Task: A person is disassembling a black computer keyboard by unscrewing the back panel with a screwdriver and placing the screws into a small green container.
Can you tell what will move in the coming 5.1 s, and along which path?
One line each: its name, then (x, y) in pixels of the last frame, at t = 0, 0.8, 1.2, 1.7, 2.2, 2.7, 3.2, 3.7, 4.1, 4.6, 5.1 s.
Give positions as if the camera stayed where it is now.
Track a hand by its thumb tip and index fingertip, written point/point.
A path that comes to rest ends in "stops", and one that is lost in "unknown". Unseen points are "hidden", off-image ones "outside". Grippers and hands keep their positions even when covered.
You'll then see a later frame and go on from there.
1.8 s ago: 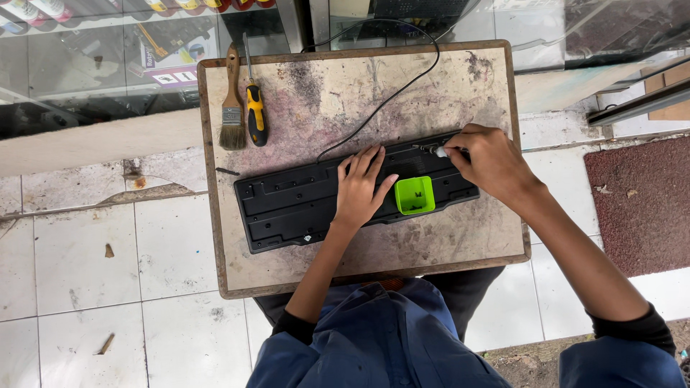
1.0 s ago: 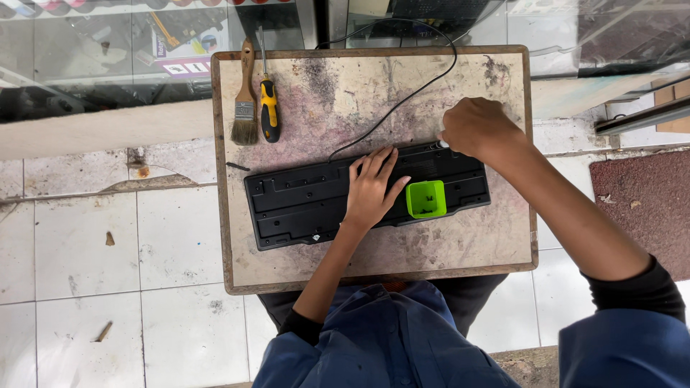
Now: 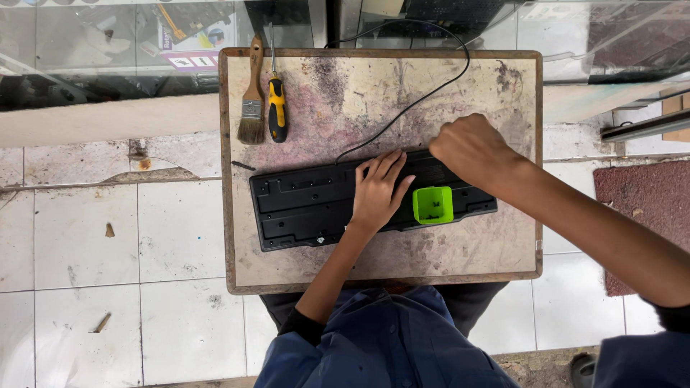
small green container: (432, 205) (432, 205) (432, 205) (436, 205) (376, 186) (316, 200) (305, 210) (359, 210) (391, 210) stops
black and silver screwdriver: hidden (445, 152) (459, 153) (498, 185) (458, 174) (453, 199) (445, 193) (459, 194) hidden hidden hidden
left hand: (414, 177)/(405, 157) (408, 163)/(407, 149) (437, 152)/(435, 153) (450, 234)/(444, 189) (382, 207)/(372, 166) (328, 215)/(303, 178) (316, 226)/(294, 190) (368, 229)/(352, 192) (396, 229)/(387, 190) stops
right hand: (442, 145)/(457, 152) (451, 157)/(458, 142) (480, 143)/(450, 128) (512, 200)/(518, 182) (474, 181)/(469, 170) (465, 203)/(458, 194) (450, 197)/(452, 189) (461, 194)/(469, 191) (433, 190)/(451, 199) (461, 186)/(453, 187) (452, 182)/(450, 191)

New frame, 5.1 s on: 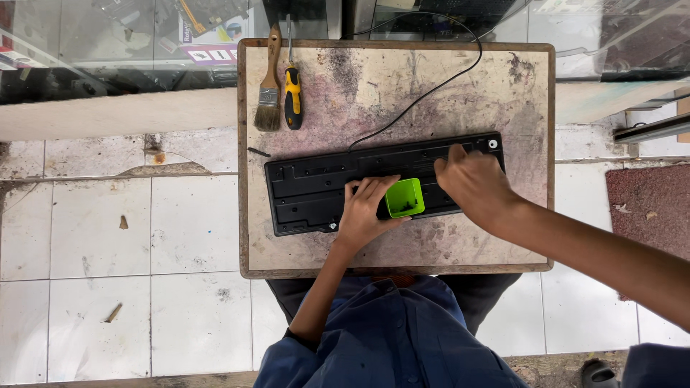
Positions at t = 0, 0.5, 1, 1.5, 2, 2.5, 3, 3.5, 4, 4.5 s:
black and silver screwdriver: hidden (461, 188) (477, 185) (441, 173) (443, 177) (431, 184) (461, 186) (477, 202) (476, 201) (468, 183)
left hand: (409, 215)/(399, 177) (409, 217)/(400, 176) (412, 220)/(386, 165) (395, 198)/(379, 170) (385, 203)/(371, 183) stops
right hand: (463, 170)/(462, 178) (466, 196)/(463, 169) (481, 193)/(500, 190) (438, 187)/(449, 179) (445, 182)/(448, 185) (443, 181)/(442, 177) (473, 187)/(470, 186) (490, 205)/(486, 203) (492, 202)/(489, 205) (482, 193)/(475, 184)

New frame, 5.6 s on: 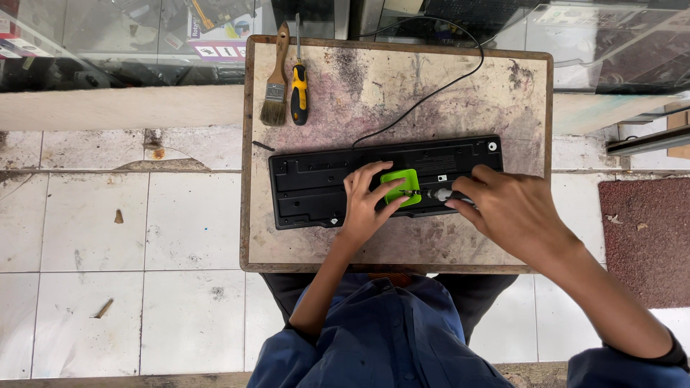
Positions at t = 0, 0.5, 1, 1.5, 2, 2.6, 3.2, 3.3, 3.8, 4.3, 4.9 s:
small green container: (401, 189) (400, 190) (336, 172) (342, 179) stops
black and silver screwdriver: (443, 194) (462, 169) (436, 153) (430, 149) hidden hidden (416, 140) (415, 142) (421, 142) (412, 111) (402, 143)
left hand: (407, 196)/(403, 182) (412, 214)/(396, 172) (346, 188)/(325, 153) (348, 194)/(334, 158) (349, 193)/(335, 158) (350, 194)/(336, 158) (350, 193)/(335, 159) (350, 193)/(335, 159) (353, 193)/(334, 158) stops
right hand: (452, 202)/(464, 193) (469, 176)/(480, 168) (448, 155)/(452, 154) (438, 144)/(454, 155) (407, 136)/(413, 146) (413, 135)/(426, 134) (422, 156)/(417, 111) (408, 143)/(431, 130) (428, 142)/(440, 141) (415, 135)/(428, 131) (408, 148)/(411, 149)

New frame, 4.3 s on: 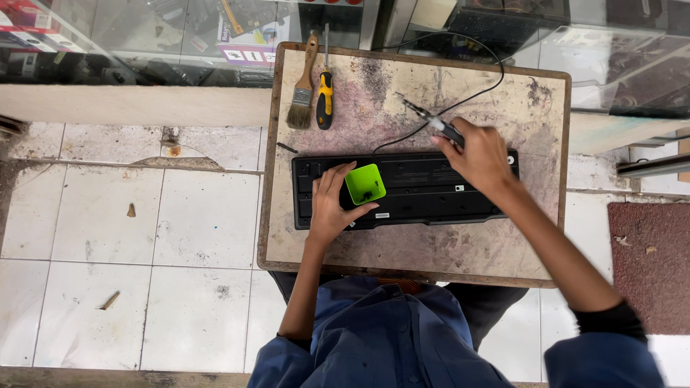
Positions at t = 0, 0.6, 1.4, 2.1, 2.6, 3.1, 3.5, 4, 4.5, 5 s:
small green container: (364, 184) (365, 186) (368, 186) (368, 185) (368, 186) (369, 186) (376, 192) (412, 175) (412, 170) (372, 158)
black computer keyboard: (406, 190) (406, 190) (406, 190) (406, 190) (406, 190) (406, 190) (406, 190) (442, 165) stops
black and silver screwdriver: (436, 123) (422, 153) (441, 193) (432, 192) hidden hidden hidden hidden (461, 158) (462, 157)
left hand: (377, 204)/(356, 164) (376, 203)/(356, 164) (377, 204)/(360, 167) (377, 204)/(361, 168) (376, 202)/(360, 166) (380, 207)/(362, 166) (380, 227)/(355, 160) (415, 203)/(392, 141) (416, 190)/(405, 148) (381, 175)/(361, 140)
right hand: (437, 146)/(450, 143) (428, 158)/(430, 159) (453, 197)/(448, 196) (441, 187)/(456, 203) (409, 195)/(412, 205) (407, 187)/(426, 194) (431, 180)/(439, 197) (451, 157)/(464, 161) (464, 150)/(480, 165) (465, 154)/(476, 172)

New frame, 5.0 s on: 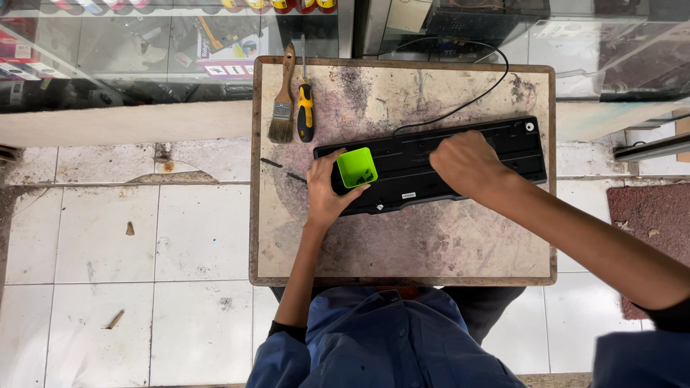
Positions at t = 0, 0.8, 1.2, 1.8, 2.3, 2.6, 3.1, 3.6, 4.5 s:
small green container: (356, 168) (358, 166) (357, 167) (356, 167) (357, 167) (356, 167) (355, 168) (333, 195) (301, 211)
black and silver screwdriver: (447, 162) (447, 160) (446, 160) (446, 159) (448, 162) (447, 162) (453, 160) (430, 157) (429, 173)
left hand: (366, 184)/(343, 151) (367, 183)/(344, 150) (367, 182)/(344, 150) (365, 184)/(342, 152) (366, 184)/(343, 151) (365, 183)/(342, 151) (365, 184)/(341, 152) (348, 211)/(318, 178) (318, 225)/(283, 196)
right hand: (450, 158)/(461, 176) (446, 154)/(467, 164) (441, 167)/(463, 176) (451, 148)/(433, 140) (445, 173)/(451, 140) (455, 150)/(442, 130) (455, 157)/(473, 159) (431, 168)/(438, 161) (434, 173)/(429, 169)

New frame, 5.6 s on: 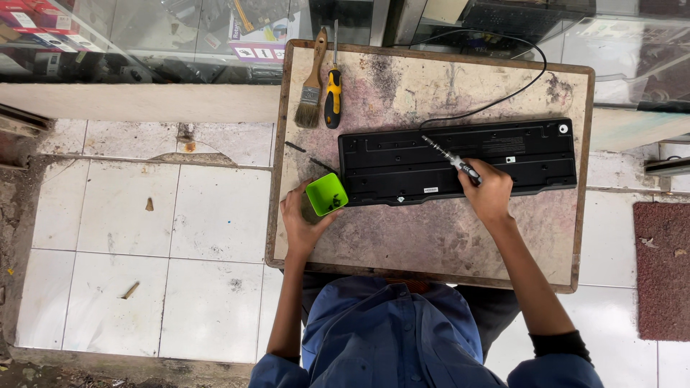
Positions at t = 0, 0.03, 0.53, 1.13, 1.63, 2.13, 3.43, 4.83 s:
small green container: (326, 194) (326, 194) (326, 195) (326, 195) (338, 203) (376, 189) (384, 186) (383, 183)
black and silver screwdriver: (455, 161) (453, 162) (449, 170) (449, 167) (452, 167) (443, 137) hidden (432, 136)
left hand: (341, 211)/(309, 179) (341, 211)/(309, 179) (340, 210)/(310, 178) (341, 210)/(310, 179) (351, 219)/(324, 185) (386, 208)/(362, 168) (392, 202)/(370, 165) (392, 201)/(370, 165)
right hand: (461, 167)/(462, 162) (461, 168)/(462, 162) (461, 169)/(457, 164) (458, 168)/(459, 167) (453, 176)/(453, 168) (447, 159)/(447, 146) (419, 126)/(435, 133) (432, 149)/(446, 123)

